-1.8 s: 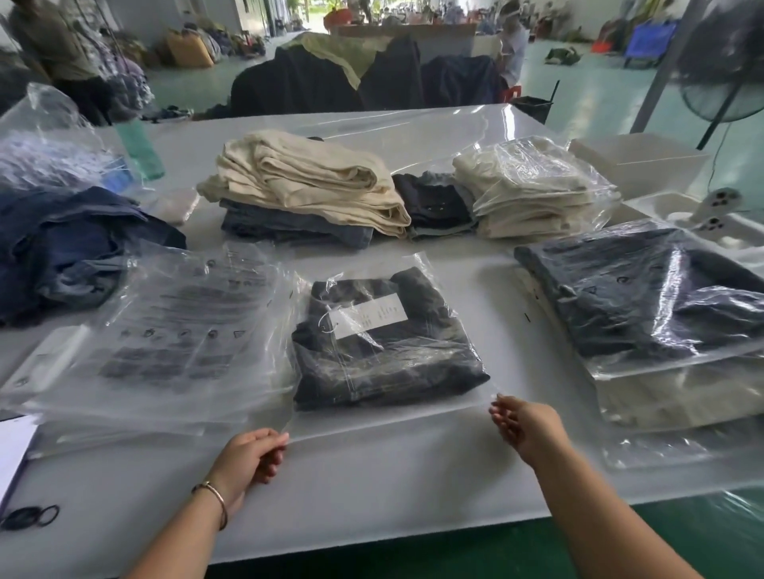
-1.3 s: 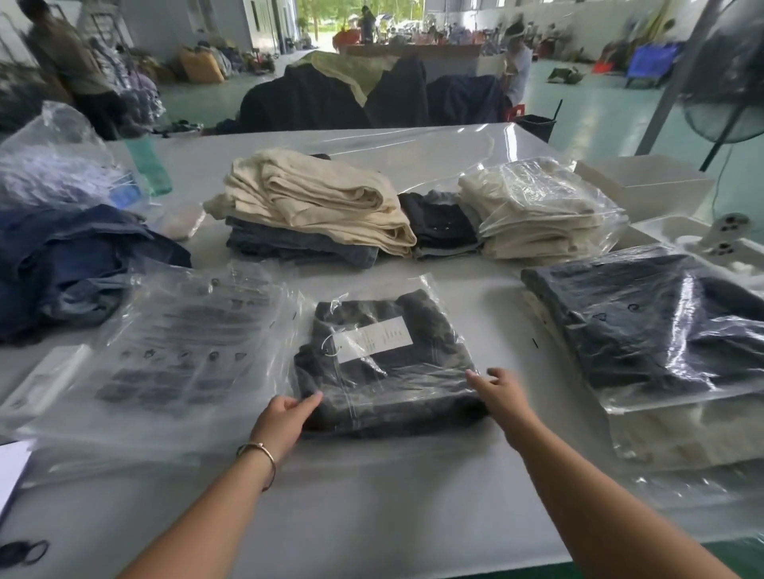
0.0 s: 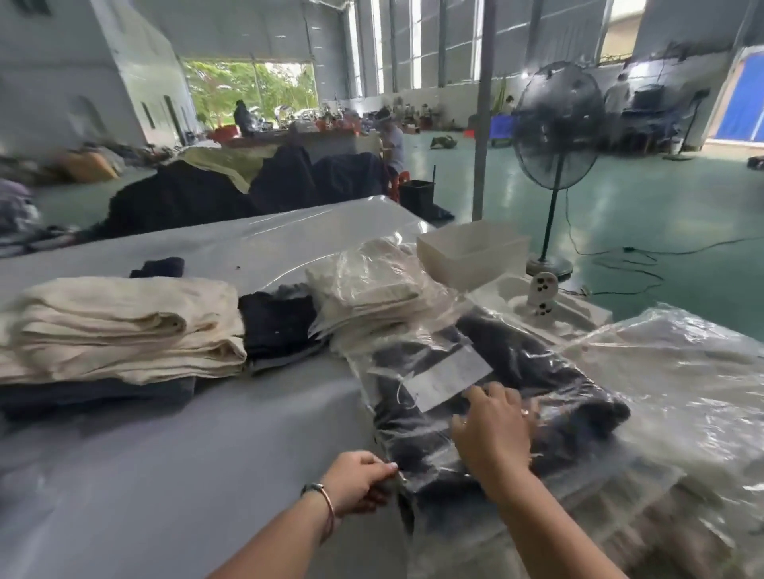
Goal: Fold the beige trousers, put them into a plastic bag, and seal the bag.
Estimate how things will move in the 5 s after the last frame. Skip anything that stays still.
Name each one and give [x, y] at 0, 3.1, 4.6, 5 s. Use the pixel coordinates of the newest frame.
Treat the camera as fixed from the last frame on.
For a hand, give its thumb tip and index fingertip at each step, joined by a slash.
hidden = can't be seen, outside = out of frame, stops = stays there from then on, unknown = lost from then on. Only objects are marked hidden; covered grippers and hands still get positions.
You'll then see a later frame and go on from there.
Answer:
dark camouflage trousers in a clear plastic bag: [483, 406] [504, 387] stops
beige trousers: [125, 304] [198, 572] outside outside
left hand: [397, 468]/[386, 475] outside outside outside
right hand: [462, 414]/[464, 395] [225, 571]/[265, 514] outside outside

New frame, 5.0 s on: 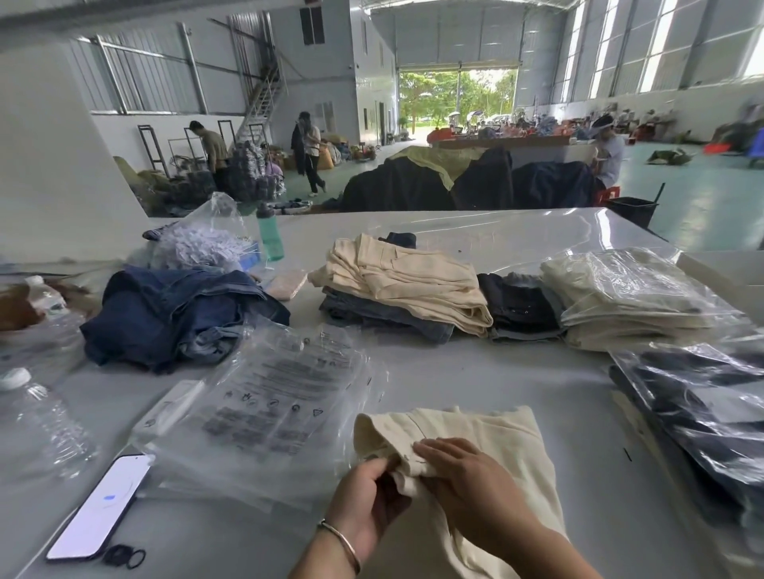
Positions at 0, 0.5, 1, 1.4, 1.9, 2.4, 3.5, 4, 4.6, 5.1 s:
beige trousers: [460, 489] [472, 473] [485, 473] [578, 466] [736, 437] [669, 484] [692, 507] [662, 507] [639, 503] [613, 499]
left hand: [399, 459]/[405, 455] [428, 430]/[448, 449] [608, 502]/[590, 429] [715, 464]/[720, 427] unknown
right hand: [421, 469]/[406, 435] [431, 474]/[450, 460] [568, 419]/[573, 414] [740, 433]/[743, 421] outside outside outside outside outside [512, 565]/[505, 517]

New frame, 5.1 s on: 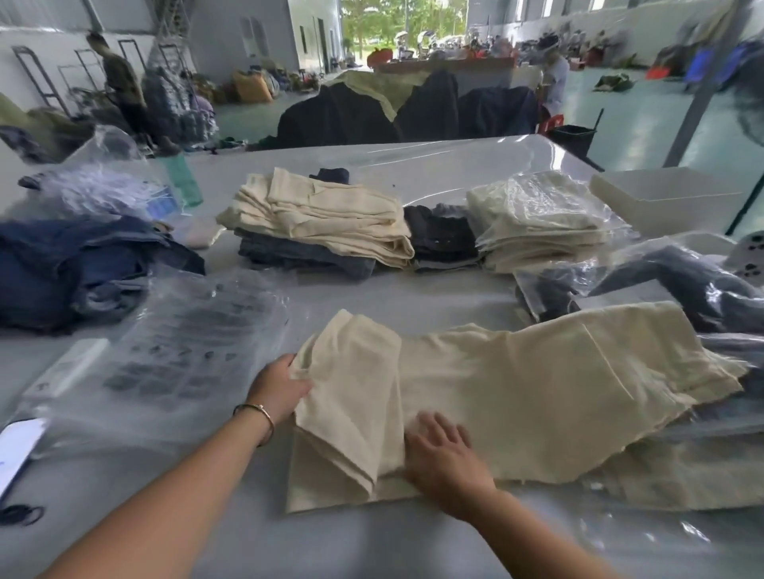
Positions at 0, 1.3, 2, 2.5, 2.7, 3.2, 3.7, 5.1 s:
beige trousers: [489, 400] [322, 404] [233, 428] [215, 434] [223, 430] [221, 407] [134, 439] [147, 432]
left hand: [309, 383]/[310, 367] [75, 442]/[65, 428] [26, 485]/[38, 471] [18, 497]/[41, 480] [13, 495]/[47, 479] [22, 520]/[52, 460] outside/[20, 497] [25, 481]/[30, 471]
right hand: [401, 466]/[401, 428] [190, 528]/[179, 473] [37, 468]/[44, 466] [16, 537]/[8, 512] [47, 538]/[23, 505] [116, 403]/[102, 381] [92, 397]/[105, 392] [113, 367]/[94, 368]

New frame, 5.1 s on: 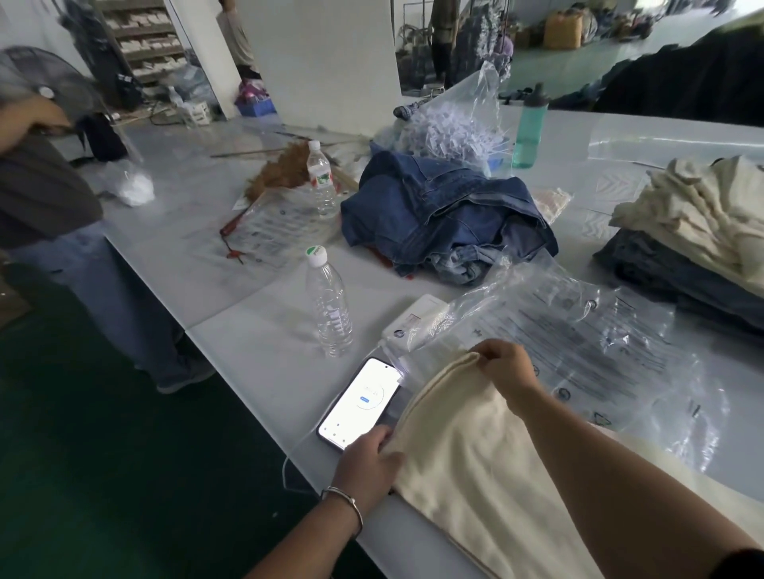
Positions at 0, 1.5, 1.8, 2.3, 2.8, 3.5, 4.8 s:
beige trousers: [513, 478] outside outside outside outside outside outside
left hand: [399, 451]/[401, 441] outside outside/[561, 577] outside/[534, 578] outside outside [479, 562]/[472, 563]
right hand: [478, 361]/[467, 356] outside outside outside unknown

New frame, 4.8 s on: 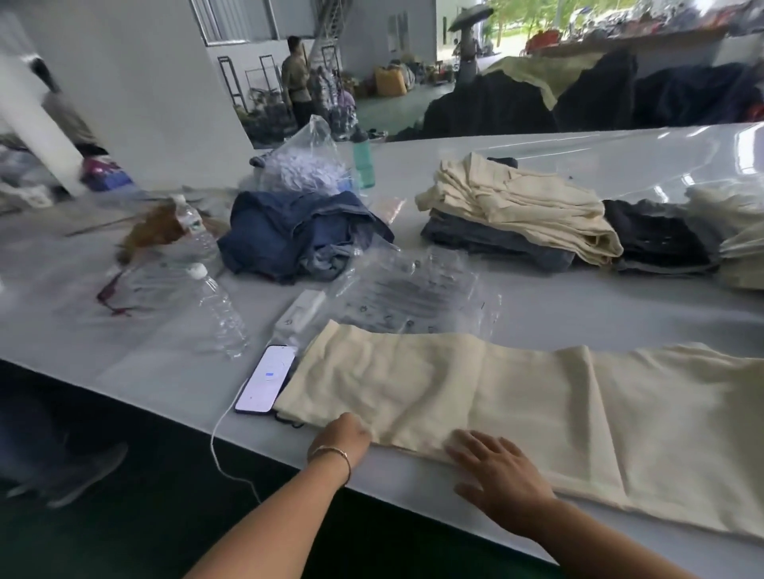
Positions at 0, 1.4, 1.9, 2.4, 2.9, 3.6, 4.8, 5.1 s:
beige trousers: [561, 418] [525, 405] [541, 412] [693, 423] outside [751, 413] [548, 410] [544, 404]
left hand: [363, 429]/[361, 435] [301, 381]/[300, 377] [292, 354]/[309, 350] [532, 295]/[524, 287] [580, 396]/[562, 379] [497, 317]/[495, 319] [466, 393]/[465, 369] [632, 455]/[622, 424]
right hand: [451, 477]/[441, 430] [405, 423]/[416, 387] [412, 431]/[413, 401] [577, 404]/[582, 391] [686, 429]/[670, 401] [643, 385]/[659, 346] [540, 418]/[545, 383] [695, 449]/[716, 420]

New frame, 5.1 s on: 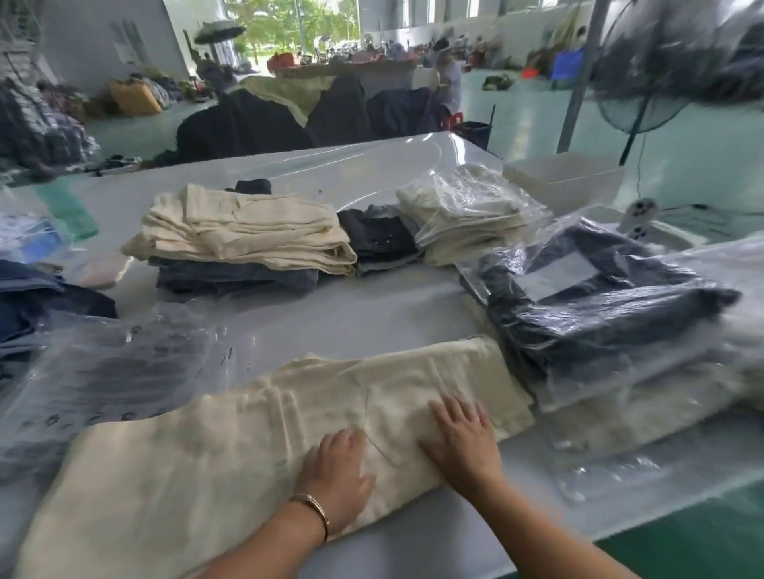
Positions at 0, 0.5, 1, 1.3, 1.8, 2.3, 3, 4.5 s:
beige trousers: [292, 454] [320, 445] [326, 452] [280, 463] [190, 470] [178, 498] [306, 423] [375, 439]
left hand: [375, 465]/[368, 434] [440, 501]/[424, 453] [452, 374]/[434, 374] [385, 393]/[378, 388] [104, 405]/[112, 402] [58, 493]/[32, 538] [202, 430]/[207, 431] [147, 468]/[150, 468]
right hand: [416, 433]/[428, 395] [486, 403]/[518, 384] [440, 400]/[445, 400] [435, 391]/[431, 380] [245, 409]/[248, 391] [256, 438]/[280, 403] [410, 364]/[411, 356] [385, 414]/[386, 388]

